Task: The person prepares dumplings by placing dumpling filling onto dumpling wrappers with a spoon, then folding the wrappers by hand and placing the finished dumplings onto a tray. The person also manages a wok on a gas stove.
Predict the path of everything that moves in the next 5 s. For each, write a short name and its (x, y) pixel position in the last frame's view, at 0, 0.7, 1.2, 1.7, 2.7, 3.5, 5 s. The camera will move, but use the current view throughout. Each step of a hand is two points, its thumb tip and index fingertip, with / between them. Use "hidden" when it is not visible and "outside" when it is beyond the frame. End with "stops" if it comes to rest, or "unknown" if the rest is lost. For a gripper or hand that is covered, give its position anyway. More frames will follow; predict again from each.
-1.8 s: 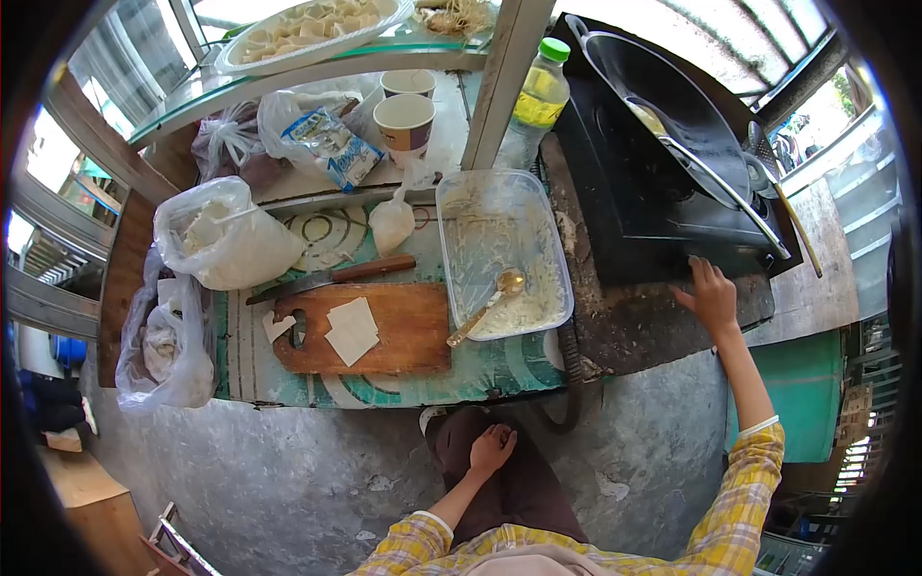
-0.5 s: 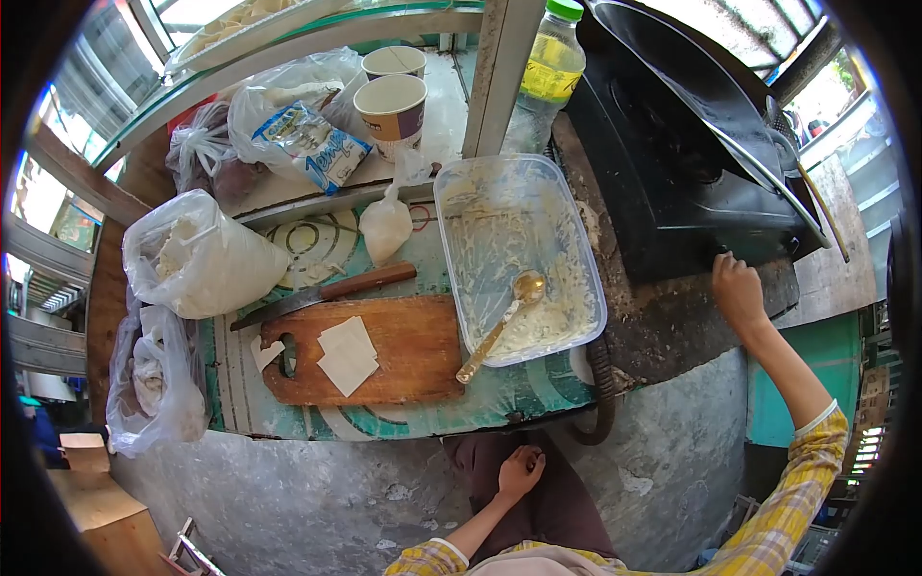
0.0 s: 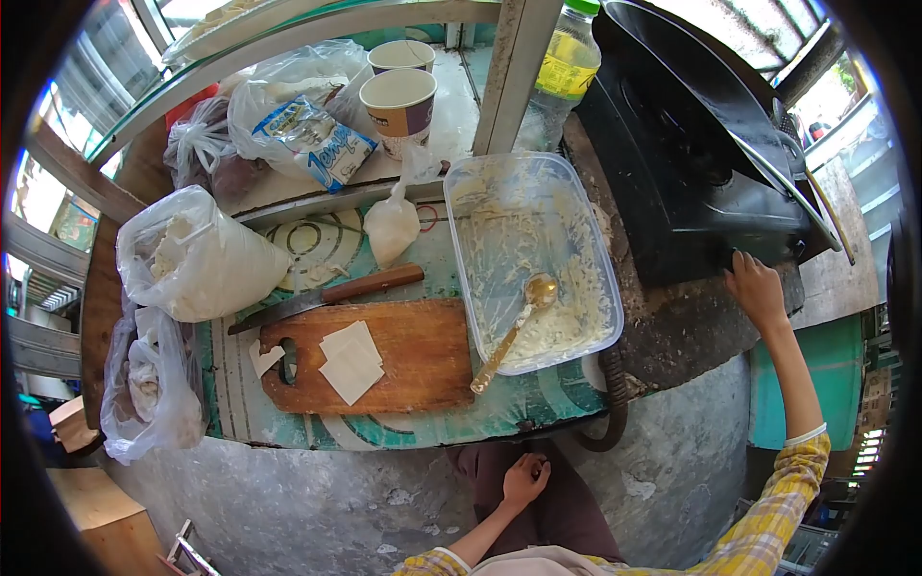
metal spatula: (775, 173) (775, 173) (775, 173) (775, 173) (826, 115) (859, 161) (870, 154)
left hand: (548, 463)/(544, 460) (546, 463)/(543, 460) (545, 465)/(543, 462) (544, 466)/(542, 464) (403, 519)/(400, 512) (426, 501)/(411, 494) (485, 482)/(467, 470)
right hand: (730, 272)/(739, 255) (730, 267)/(740, 254) (731, 267)/(739, 254) (729, 269)/(739, 256) (822, 190)/(816, 219) (837, 228)/(836, 240) (848, 269)/(837, 287)

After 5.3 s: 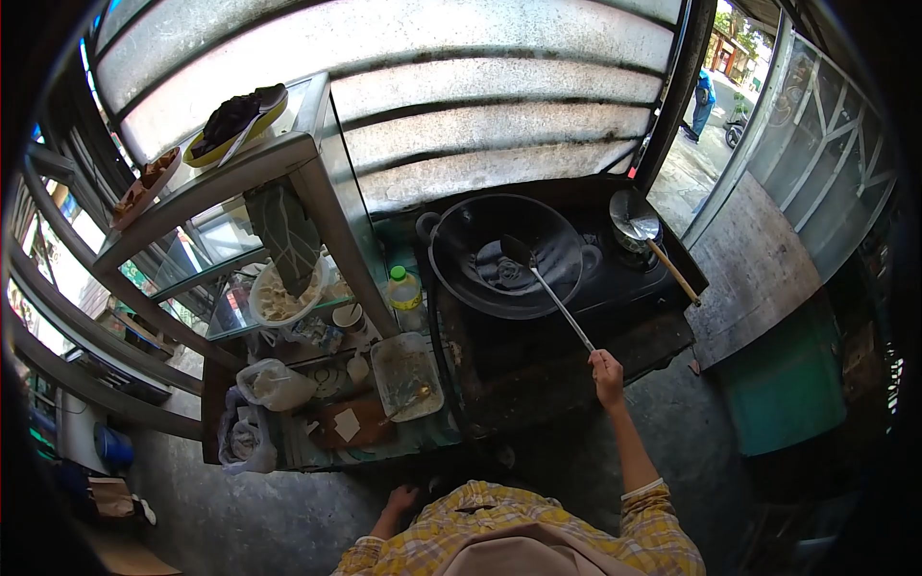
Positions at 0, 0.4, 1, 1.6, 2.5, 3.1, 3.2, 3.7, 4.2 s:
metal spatula: (552, 295) (554, 298) (552, 302) (650, 237) (642, 245) stops
gold spoon: (411, 402) (411, 402) (411, 402) (411, 402) (411, 402) (411, 402) (411, 402) (411, 402) (429, 389)
left hand: (419, 489)/(414, 487) (417, 491)/(412, 489) (418, 489)/(413, 488) (435, 479)/(428, 480) (444, 480)/(439, 481) (418, 451)/(415, 448) (390, 443)/(386, 440) (347, 435)/(334, 423) (340, 424)/(334, 422)
right hand: (595, 352)/(591, 365) (597, 358)/(592, 371) (599, 356)/(591, 372) (657, 271)/(646, 283) (660, 278)/(640, 278) (592, 376)/(592, 371) (534, 405)/(534, 398) (375, 426)/(372, 414) (413, 381)/(416, 382)

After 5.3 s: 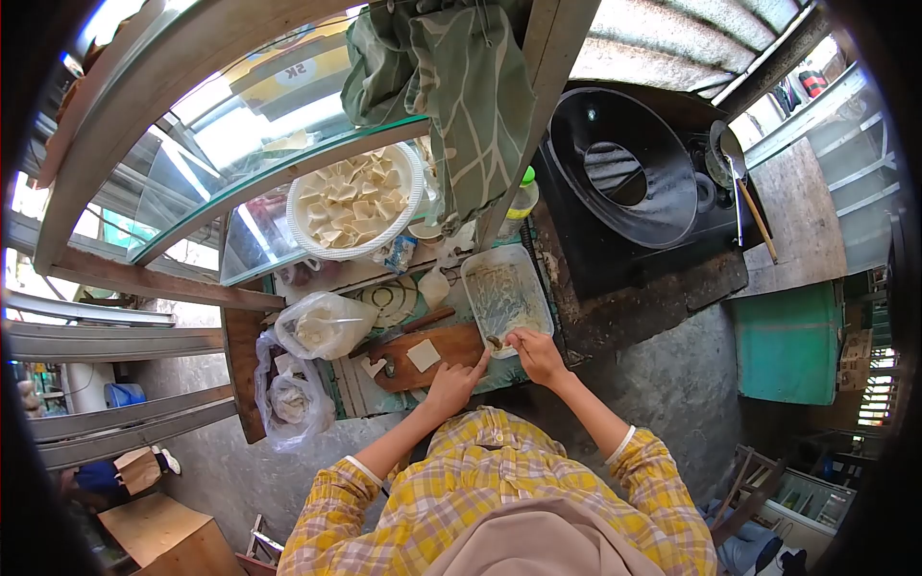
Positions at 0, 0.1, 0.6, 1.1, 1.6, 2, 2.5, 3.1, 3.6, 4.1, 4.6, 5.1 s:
gold spoon: (509, 341) (510, 342) (522, 336) (533, 339) (573, 328) (589, 342) (576, 346) (584, 350) (580, 356) (578, 364) (575, 365) (560, 353)
square dumpling wrapper: hidden hidden hidden hidden (486, 336) (518, 310) (526, 323) (538, 333) (535, 343) (530, 349) (523, 350) (469, 324)
left hand: (470, 382)/(488, 351) (470, 382)/(488, 350) (467, 382)/(487, 350) (470, 381)/(488, 350) (479, 339)/(489, 334) (506, 319)/(520, 303) (514, 334)/(528, 317) (523, 349)/(543, 333) (510, 330)/(543, 336) (508, 335)/(535, 339) (505, 338)/(525, 338) (453, 318)/(471, 315)
right hand: (512, 339)/(511, 342) (515, 339)/(513, 343) (539, 323)/(532, 332) (568, 328)/(552, 337) (621, 343)/(599, 337) (646, 353)/(616, 349) (642, 368)/(614, 366) (637, 367)/(626, 373) (630, 368)/(620, 376) (630, 374)/(622, 383) (622, 372)/(614, 381) (588, 364)/(576, 362)

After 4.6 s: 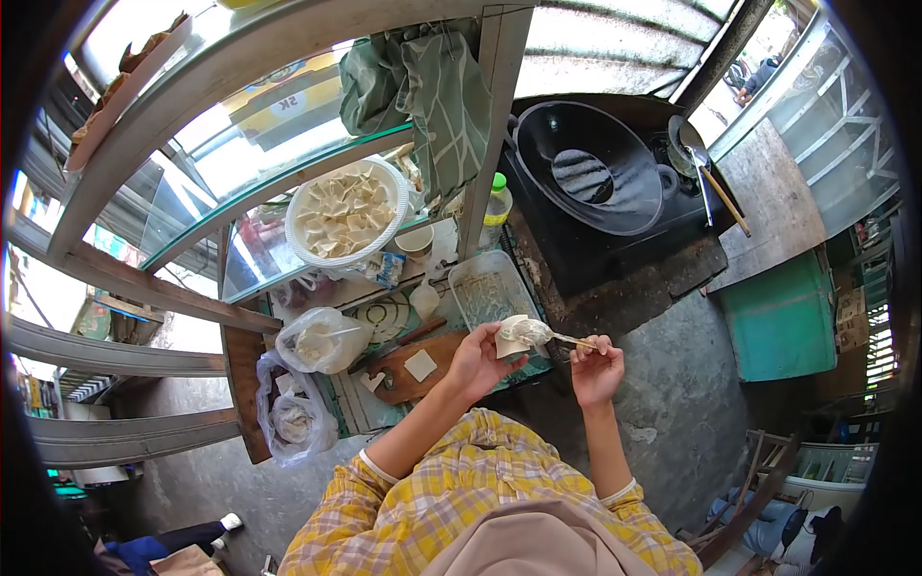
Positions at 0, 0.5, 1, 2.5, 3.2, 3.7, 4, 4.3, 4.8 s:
gold spoon: (562, 337) (546, 334) (504, 321) stops
square dumpling wrapper: (513, 336) (460, 320) (498, 337) (521, 321) (525, 325) (522, 335) stops
left hand: (494, 324)/(513, 323) (444, 313)/(461, 311) (483, 327)/(502, 323) (509, 340)/(514, 318) (508, 339)/(510, 328) (511, 345)/(511, 334) (516, 349)/(517, 337) stops
right hand: (609, 345)/(604, 355) (578, 347)/(566, 347) (506, 352)/(503, 330) (527, 323)/(518, 311) (532, 332)/(566, 303) (533, 341)/(563, 318) stops

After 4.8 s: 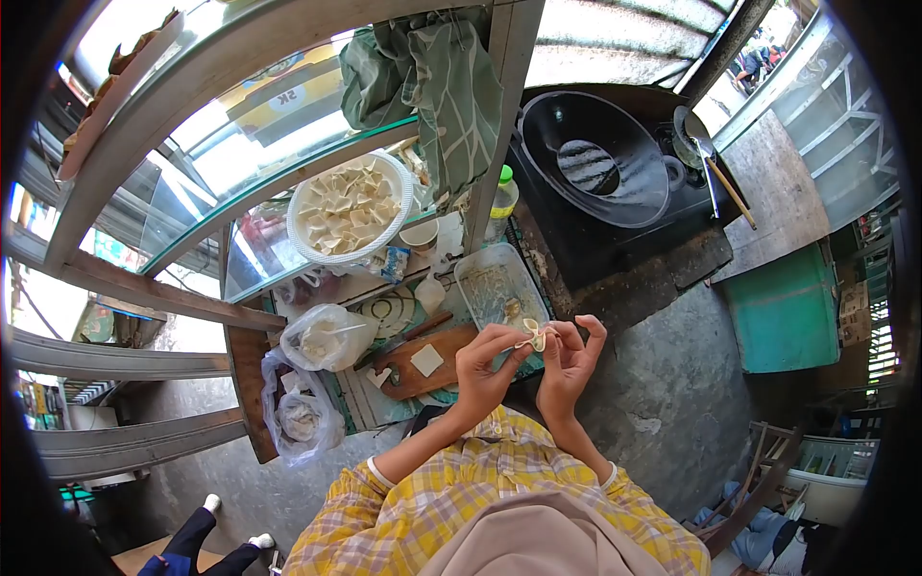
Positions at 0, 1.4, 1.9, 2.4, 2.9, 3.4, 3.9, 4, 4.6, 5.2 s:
gold spoon: (510, 314) (510, 314) (510, 314) (510, 314) (502, 323) (530, 306) (520, 328) (518, 329) stops
square dumpling wrapper: (537, 334) (370, 198) (373, 202) hidden hidden hidden hidden hidden hidden hidden
square dumpling wrapper: (426, 360) (426, 360) (426, 360) (426, 360) (426, 360) (426, 360) (431, 362) (433, 357) (423, 414) (464, 382)
left hand: (528, 349)/(527, 336) (352, 317)/(353, 303) (363, 325)/(368, 314) (419, 362)/(410, 344) (427, 370)/(417, 353) (428, 369)/(421, 346) (426, 357)/(423, 349) (427, 351)/(424, 347) (410, 422)/(408, 422) (456, 379)/(457, 367)
right hand: (547, 337)/(577, 317) (372, 201)/(373, 176) (389, 195)/(382, 163) (500, 312)/(496, 296) (481, 351)/(483, 340) (535, 305)/(532, 307) (524, 327)/(520, 326) (523, 330)/(519, 328) (519, 334)/(515, 333) (518, 325)/(517, 328)

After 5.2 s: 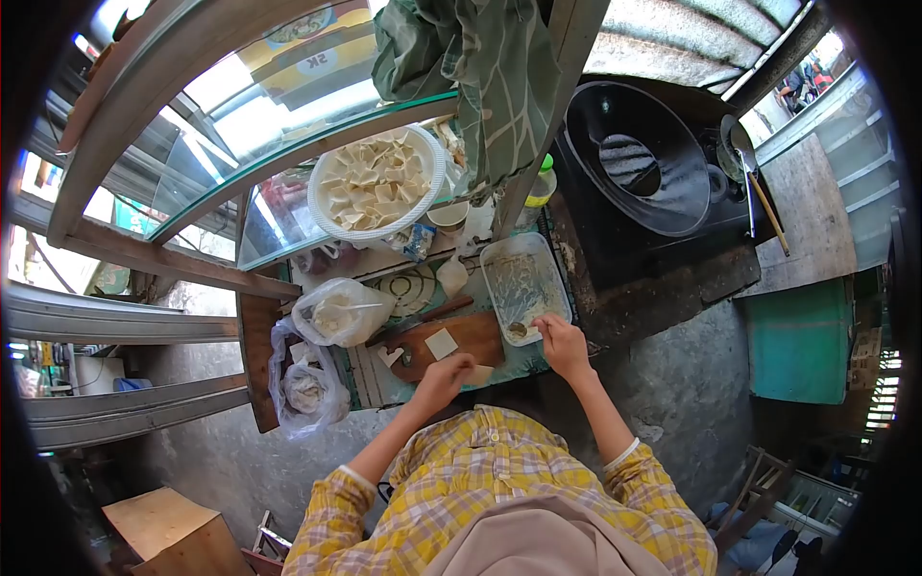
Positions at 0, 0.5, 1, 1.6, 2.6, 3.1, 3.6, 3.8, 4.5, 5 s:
gold spoon: (533, 327) (529, 327) (536, 339) (558, 340) (565, 340) (568, 346) (573, 351) (576, 346) (525, 319) (525, 319)
square dumpling wrapper: (477, 374) (513, 368) (512, 365) (511, 365) (523, 320) (521, 325) (519, 333) (517, 333) (518, 335) (519, 344)
left hand: (469, 371)/(471, 358) (509, 364)/(503, 335) (507, 363)/(502, 332) (504, 360)/(501, 331) (502, 320)/(520, 315) (495, 327)/(516, 326) (496, 331)/(516, 330) (495, 331)/(514, 330) (495, 330)/(517, 327) (499, 328)/(524, 336)
right hand: (540, 323)/(539, 325) (542, 319)/(538, 329) (551, 339)/(543, 346) (592, 338)/(577, 342) (628, 347)/(607, 352) (615, 355)/(608, 365) (627, 362)/(616, 372) (627, 359)/(618, 370) (533, 357)/(535, 331) (529, 358)/(540, 321)

